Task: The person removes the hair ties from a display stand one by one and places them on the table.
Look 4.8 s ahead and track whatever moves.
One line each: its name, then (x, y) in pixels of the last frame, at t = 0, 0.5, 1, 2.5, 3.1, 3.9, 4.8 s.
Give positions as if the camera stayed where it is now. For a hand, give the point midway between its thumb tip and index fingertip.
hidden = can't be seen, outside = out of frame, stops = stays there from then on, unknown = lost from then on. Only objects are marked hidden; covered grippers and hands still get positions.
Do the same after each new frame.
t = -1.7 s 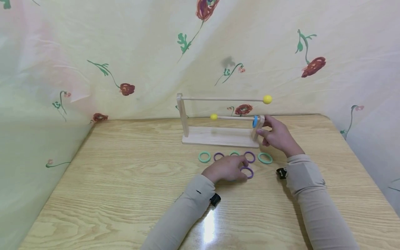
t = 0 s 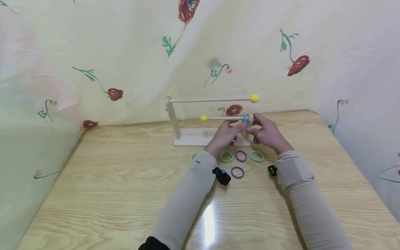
blue hair tie: (245, 120) (245, 119) (231, 117) (202, 120) (205, 127) (231, 137) (248, 162)
left hand: (249, 121) (255, 120) (241, 119) (212, 120) (215, 126) (240, 139) (257, 166)

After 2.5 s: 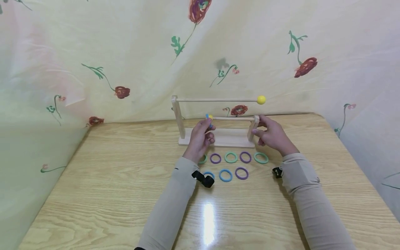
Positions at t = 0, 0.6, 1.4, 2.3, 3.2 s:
blue hair tie: (208, 119) (211, 127) (236, 137) (253, 162) (255, 168)
left hand: (218, 120) (221, 126) (246, 140) (262, 167) (262, 166)

